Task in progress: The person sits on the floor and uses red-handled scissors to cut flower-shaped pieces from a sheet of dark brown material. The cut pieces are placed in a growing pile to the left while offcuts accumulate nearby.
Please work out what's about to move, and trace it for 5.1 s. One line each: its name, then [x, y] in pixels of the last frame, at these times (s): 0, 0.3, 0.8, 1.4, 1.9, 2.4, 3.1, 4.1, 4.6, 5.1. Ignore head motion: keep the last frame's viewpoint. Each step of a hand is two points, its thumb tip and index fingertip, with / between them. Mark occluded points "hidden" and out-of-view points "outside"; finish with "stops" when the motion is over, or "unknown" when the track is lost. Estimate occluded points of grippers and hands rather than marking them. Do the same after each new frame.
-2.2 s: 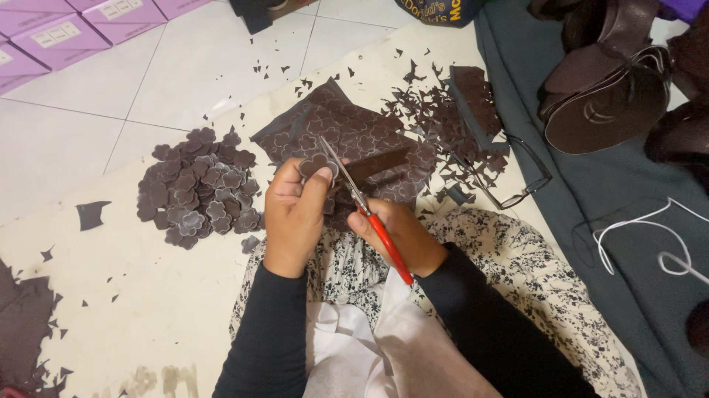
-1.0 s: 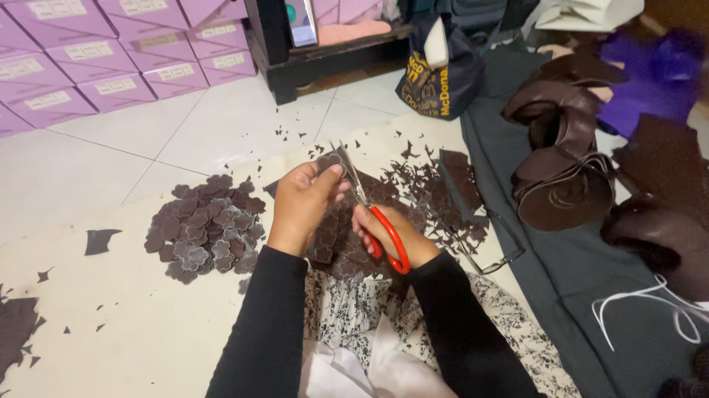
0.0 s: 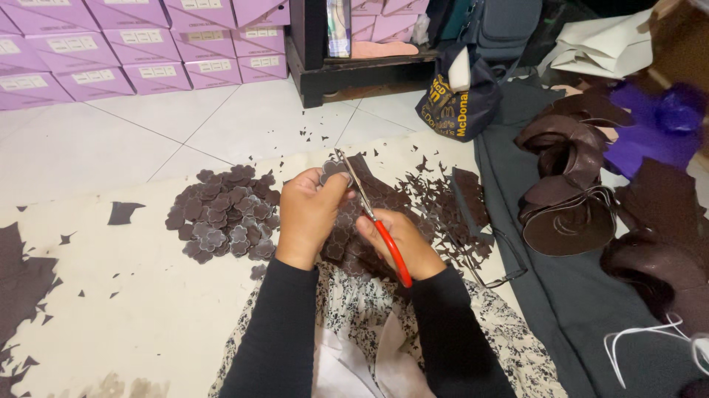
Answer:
brown flower cutout: [336, 174] [338, 177] [345, 180] [344, 182] stops
left hand: [344, 175]/[348, 178] [345, 176]/[351, 177] [352, 181]/[358, 181] [351, 184]/[358, 188] [353, 187]/[358, 193] [350, 184]/[358, 194] [349, 186]/[352, 195] stops
right hand: [359, 220]/[372, 240] [364, 223]/[377, 246] [370, 224]/[378, 248] [368, 224]/[378, 246] [369, 226]/[371, 243] [391, 224]/[364, 252] [365, 231]/[370, 247] [364, 228]/[366, 246] stops

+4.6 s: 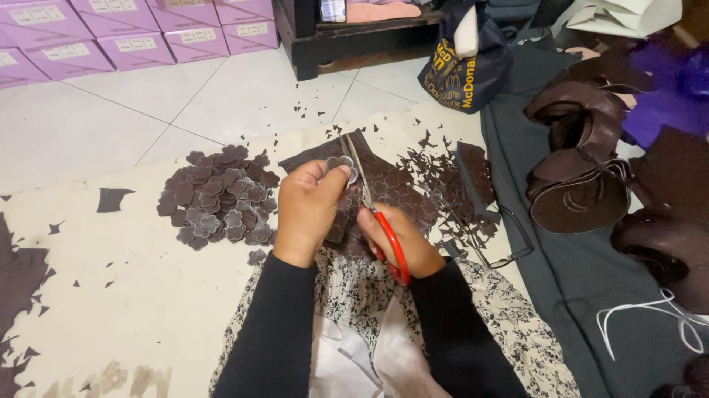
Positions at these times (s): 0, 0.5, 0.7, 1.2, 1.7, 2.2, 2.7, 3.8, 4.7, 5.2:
red-handled scissors: [371, 206] [370, 205] [372, 204] [374, 212] [373, 213] [374, 210] [373, 209] [396, 208] [394, 207] [404, 159]
brown strip with flower outlines: [337, 228] [337, 228] [337, 228] [337, 228] [337, 228] [337, 228] [337, 228] [328, 223] [347, 186] [366, 143]
left hand: [343, 168]/[350, 172] [342, 168]/[349, 171] [350, 168]/[356, 168] [346, 177]/[352, 181] [342, 176]/[347, 180] [341, 173]/[343, 172] [342, 173]/[344, 178] [334, 200]/[314, 192] [358, 207]/[349, 205] [355, 171]/[356, 154]
right hand: [363, 210]/[370, 235] [361, 208]/[369, 233] [363, 209]/[363, 232] [365, 223]/[374, 245] [365, 222]/[372, 242] [366, 218]/[366, 237] [366, 215]/[372, 239] [377, 212]/[386, 226] [375, 208]/[380, 221] [372, 175]/[385, 170]

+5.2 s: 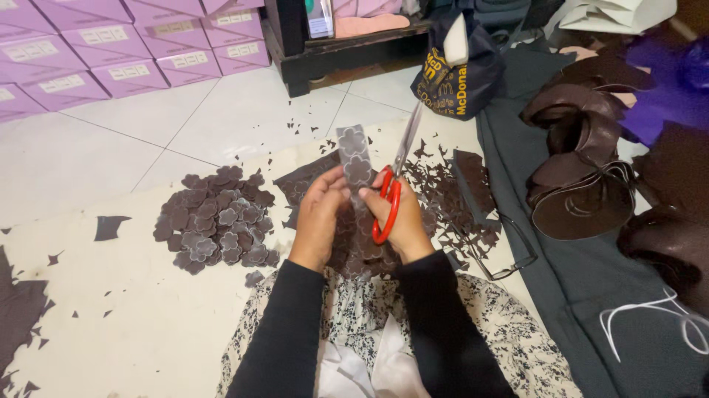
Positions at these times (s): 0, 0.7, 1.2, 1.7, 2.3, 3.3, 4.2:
red-handled scissors: [395, 175] [408, 184] [355, 227] [360, 222] [364, 224] [368, 228] [368, 228]
brown strip with flower outlines: [356, 160] [324, 183] [295, 159] [325, 173] [336, 158] [338, 157] [336, 173]
left hand: [345, 190]/[346, 173] [322, 184]/[320, 178] [276, 175]/[279, 171] [323, 181]/[322, 176] [327, 177]/[323, 180] [330, 183]/[325, 187] [333, 186]/[327, 180]
right hand: [364, 193]/[376, 187] [389, 194]/[403, 188] [341, 238]/[353, 251] [349, 230]/[349, 245] [348, 237]/[352, 244] [354, 236]/[360, 251] [356, 237]/[365, 252]

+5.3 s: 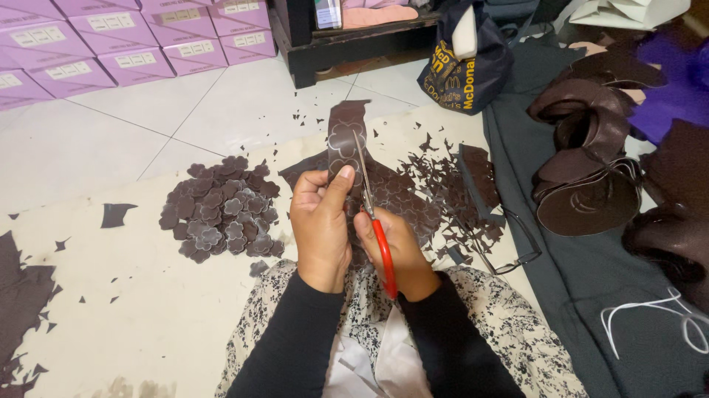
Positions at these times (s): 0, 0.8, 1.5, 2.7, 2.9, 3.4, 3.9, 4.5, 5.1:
brown strip with flower outlines: [346, 138] [348, 138] [362, 141] [359, 165] [359, 165] [356, 170] [356, 172] [360, 175] [382, 173]
brown flower cutout: hidden hidden hidden [338, 168] [338, 168] [336, 169] [330, 171] [329, 175] [328, 185]
left hand: [344, 172]/[335, 175] [334, 169]/[335, 168] [347, 175]/[347, 178] [344, 176]/[345, 187] [342, 175]/[346, 182] [333, 171]/[344, 174] [328, 168]/[340, 173] [331, 175]/[340, 177] [333, 176]/[337, 186]
right hand: [359, 217]/[360, 238] [353, 224]/[364, 245] [364, 222]/[367, 236] [367, 222]/[375, 237] [367, 221]/[375, 239] [360, 225]/[361, 245] [358, 226]/[365, 247] [361, 229]/[369, 245] [360, 231]/[363, 252]

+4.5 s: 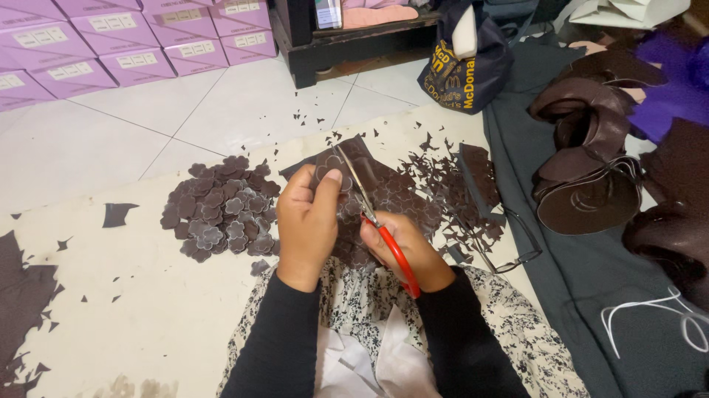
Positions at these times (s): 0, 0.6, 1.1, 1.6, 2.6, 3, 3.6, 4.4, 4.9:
brown strip with flower outlines: [361, 175] [383, 172] [379, 169] [378, 165] [379, 174] [378, 168] [369, 170] [376, 177] [371, 177]
brown flower cutout: [330, 175] [329, 184] [335, 183] [342, 184] [342, 186] [338, 185] [330, 186] stops
left hand: [332, 174]/[341, 176] [334, 175]/[339, 185] [335, 175]/[343, 183] [342, 177]/[351, 182] [342, 178]/[350, 184] [340, 179]/[347, 186] [331, 178]/[342, 180] [333, 180]/[333, 193] [332, 182]/[333, 186]
right hand: [362, 228]/[370, 244] [361, 230]/[364, 252] [361, 227]/[363, 248] [370, 224]/[359, 246] [371, 228]/[365, 248] [359, 224]/[352, 243] [361, 227]/[366, 247] [358, 231]/[360, 247] [361, 229]/[366, 252]

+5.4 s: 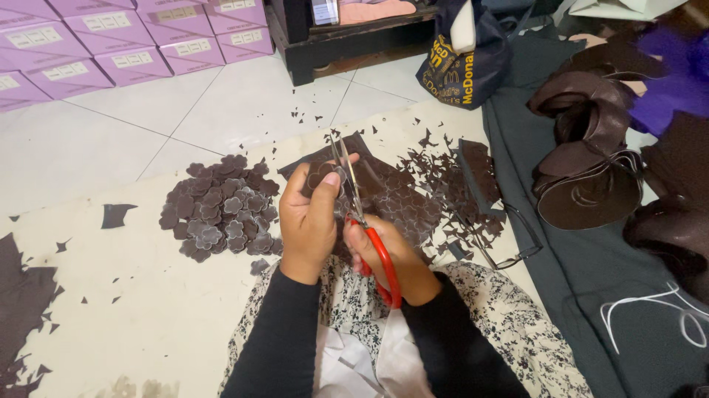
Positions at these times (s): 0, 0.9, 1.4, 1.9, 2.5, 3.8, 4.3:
red-handled scissors: [362, 220] [367, 219] [358, 225] [363, 220] [367, 220] [376, 217] [382, 206]
left hand: [331, 177]/[340, 176] [342, 178]/[345, 181] [334, 180]/[337, 181] [339, 182]/[336, 184] [336, 187]/[332, 194] [343, 174]/[342, 180] [345, 177]/[339, 171]
right hand: [350, 228]/[350, 246] [358, 229]/[351, 244] [349, 235]/[354, 257] [358, 226]/[356, 258] [357, 233]/[360, 253] [367, 227]/[376, 255] [374, 212]/[373, 234]

